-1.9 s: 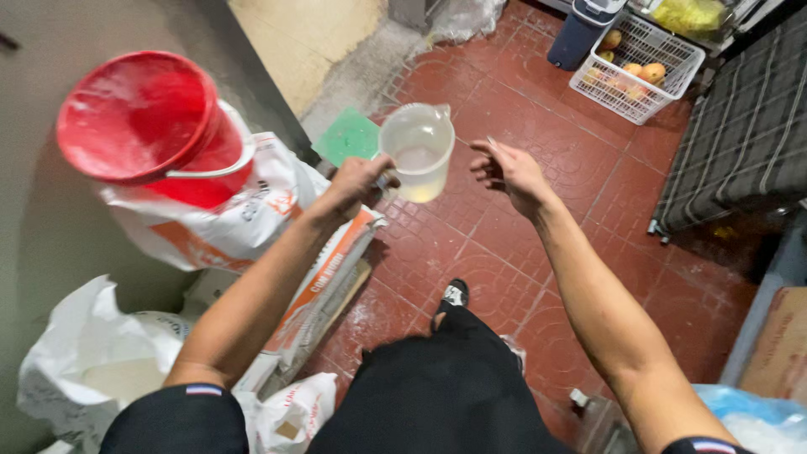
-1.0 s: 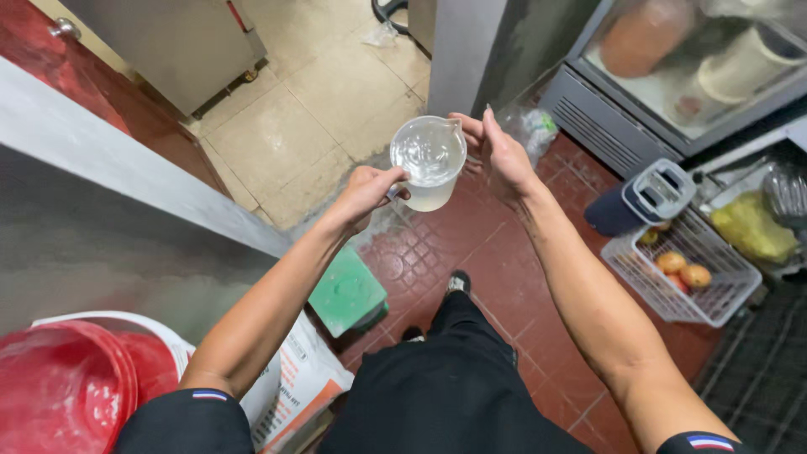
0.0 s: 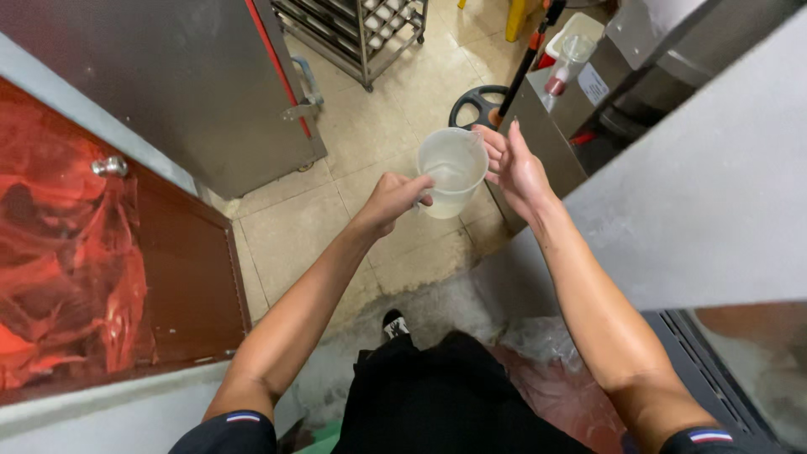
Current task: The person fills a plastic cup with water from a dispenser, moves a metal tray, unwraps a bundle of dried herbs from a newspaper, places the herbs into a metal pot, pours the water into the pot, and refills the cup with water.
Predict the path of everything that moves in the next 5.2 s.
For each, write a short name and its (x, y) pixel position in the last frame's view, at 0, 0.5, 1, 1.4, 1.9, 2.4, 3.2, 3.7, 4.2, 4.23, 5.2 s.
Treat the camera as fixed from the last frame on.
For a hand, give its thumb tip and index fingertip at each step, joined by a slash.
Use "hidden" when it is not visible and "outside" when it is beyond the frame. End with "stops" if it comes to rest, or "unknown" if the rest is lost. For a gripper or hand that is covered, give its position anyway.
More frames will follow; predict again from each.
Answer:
clear plastic measuring cup: (450, 170) (438, 8) outside outside outside outside outside outside outside outside outside
left hand: (431, 181)/(431, 198) (420, 18)/(424, 35) outside outside outside outside outside outside outside outside outside
right hand: (516, 122)/(472, 128) outside outside outside outside outside outside outside outside outside outside

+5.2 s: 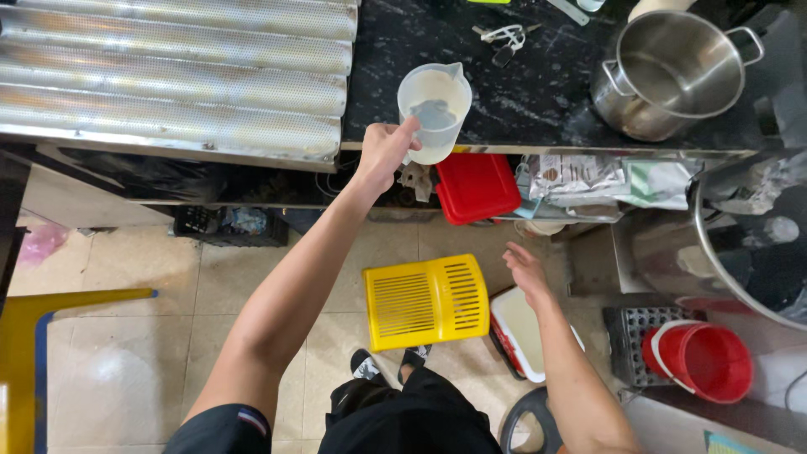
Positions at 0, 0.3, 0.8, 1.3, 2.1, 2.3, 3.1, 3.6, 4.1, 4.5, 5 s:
clear plastic measuring cup: (434, 111) (451, 87) (453, 82) (442, 97) (442, 97) (442, 97) (442, 97) (442, 97) (442, 97) (442, 97) hidden
perforated metal baguette tray: (174, 73) (174, 73) (174, 73) (174, 73) (177, 70) (163, 72) (69, 78) (98, 48) (56, 69) (35, 86) outside
left hand: (415, 122)/(417, 145) (435, 95)/(436, 120) (438, 88)/(437, 111) (414, 106)/(408, 109) (98, 121)/(101, 142) (99, 121)/(115, 132) (184, 187)/(196, 171) (47, 218)/(105, 208) (24, 158)/(70, 153) (35, 139)/(58, 139) outside
right hand: (505, 254)/(506, 242) (509, 214)/(503, 210) (501, 185)/(489, 182) (442, 177)/(429, 178) (257, 165)/(271, 168) (267, 161)/(284, 163) (180, 105)/(232, 74) (206, 43)/(218, 34) (191, 32)/(192, 21) (178, 79)/(183, 83) outside

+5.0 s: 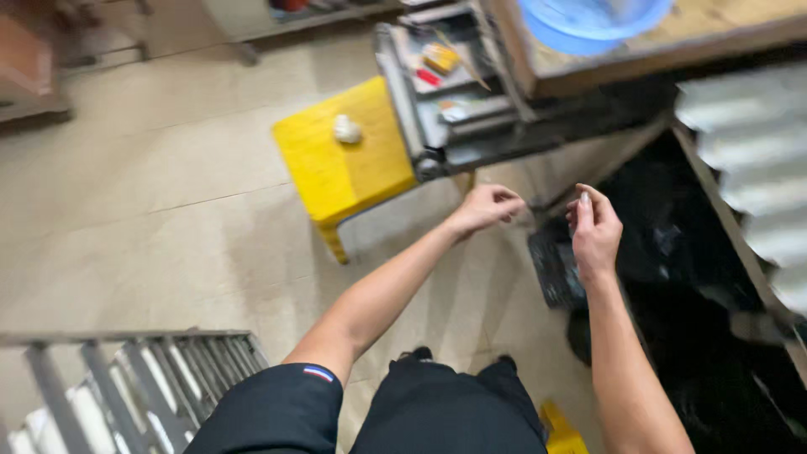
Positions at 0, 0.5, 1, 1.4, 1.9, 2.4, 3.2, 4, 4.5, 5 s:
black plastic bag: hidden hidden hidden hidden hidden (639, 213) (639, 213) (667, 225) (666, 231) (695, 224)
left hand: (521, 200)/(519, 205) (318, 132)/(310, 135) (71, 130)/(50, 144) outside outside outside (520, 374)/(524, 377) (670, 215)/(660, 191) (636, 282)/(648, 271) (622, 232)/(619, 212)
right hand: (585, 197)/(576, 190) (291, 97)/(274, 100) (52, 119)/(92, 159) outside outside outside (515, 411)/(513, 398) (607, 285)/(601, 285) (669, 246)/(679, 242) (672, 219)/(671, 221)

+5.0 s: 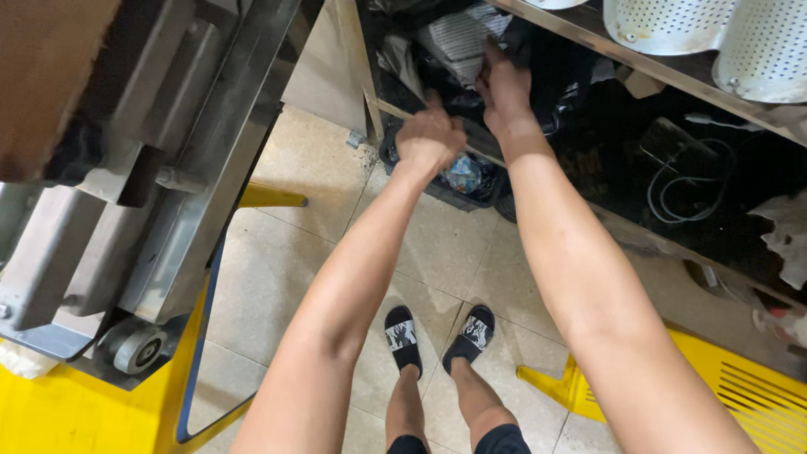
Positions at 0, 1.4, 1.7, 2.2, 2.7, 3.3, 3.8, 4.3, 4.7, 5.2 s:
newspaper bundle of dried herbs: (451, 48) (452, 130) (414, 180) (755, 248) hidden outside outside outside outside outside
yellow rubber band: hidden hidden (423, 172) (617, 176) outside outside outside outside outside outside
left hand: (455, 118)/(428, 94) (419, 133)/(430, 124) (373, 183)/(392, 162) (518, 161)/(544, 148) outside outside outside outside outside outside
right hand: (489, 43)/(489, 44) (444, 184)/(479, 163) (579, 201)/(505, 198) outside outside outside outside outside outside outside

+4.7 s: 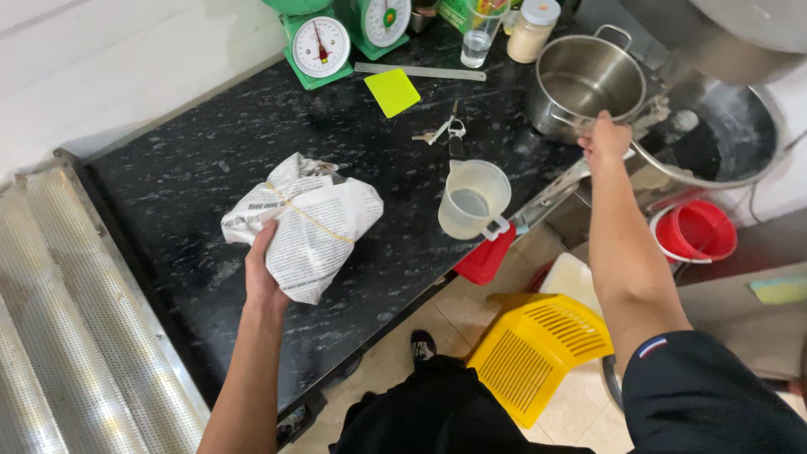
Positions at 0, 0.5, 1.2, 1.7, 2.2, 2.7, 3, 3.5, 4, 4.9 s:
newspaper bundle of dried herbs: (305, 224) (309, 211) (131, 307) (156, 310) (166, 297) (185, 298) (187, 296) (219, 308) (180, 307) (186, 270)
steel pot with two handles: (586, 88) (590, 87) (274, 192) (183, 317) stops
yellow rubber band: (310, 219) (316, 204) (115, 319) (136, 319) (146, 300) (156, 278) (172, 275) hidden hidden hidden
left hand: (271, 224)/(288, 212) (275, 214)/(292, 202) (83, 348)/(109, 308) (110, 348)/(144, 313) (149, 314)/(139, 315) (144, 322)/(145, 304) (146, 323)/(158, 301) (164, 338)/(197, 311) (132, 336)/(158, 307) (101, 327)/(117, 314)
right hand: (602, 111)/(601, 119) (612, 113)/(609, 113) (354, 161)/(352, 162) (278, 217)/(278, 202) (215, 281)/(220, 274) (227, 240)/(242, 262) (245, 248)/(257, 257) (250, 185)/(262, 186) (341, 189)/(341, 167) (281, 212)/(270, 224)

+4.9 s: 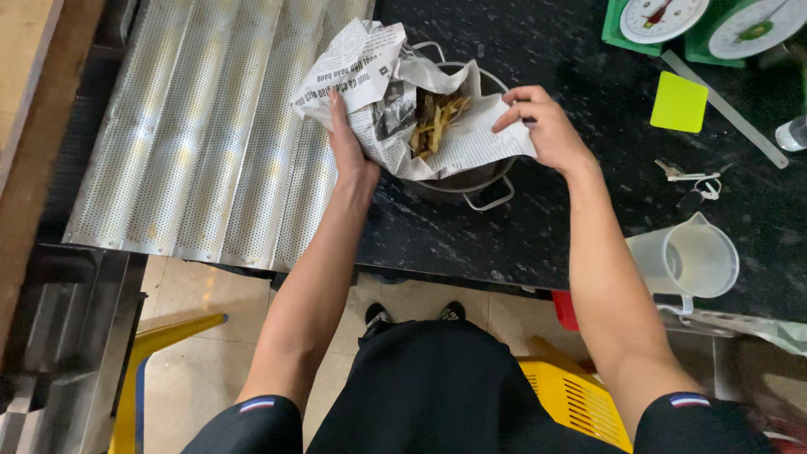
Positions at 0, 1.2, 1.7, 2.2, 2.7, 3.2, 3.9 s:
newspaper bundle of dried herbs: (410, 107) (401, 95) (432, 85) (455, 95) (454, 100) (460, 99) (454, 96)
left hand: (334, 97)/(336, 97) (339, 79)/(338, 75) (346, 44)/(362, 37) (364, 29)/(377, 23) (403, 41)/(380, 15) (464, 90)/(450, 53) (396, 88)/(393, 74)
right hand: (510, 126)/(496, 127) (455, 84)/(459, 67) (507, 46)/(500, 50) (531, 77)/(549, 55) (495, 30)/(500, 24) (510, 21)/(513, 14) (523, 62)/(523, 47)

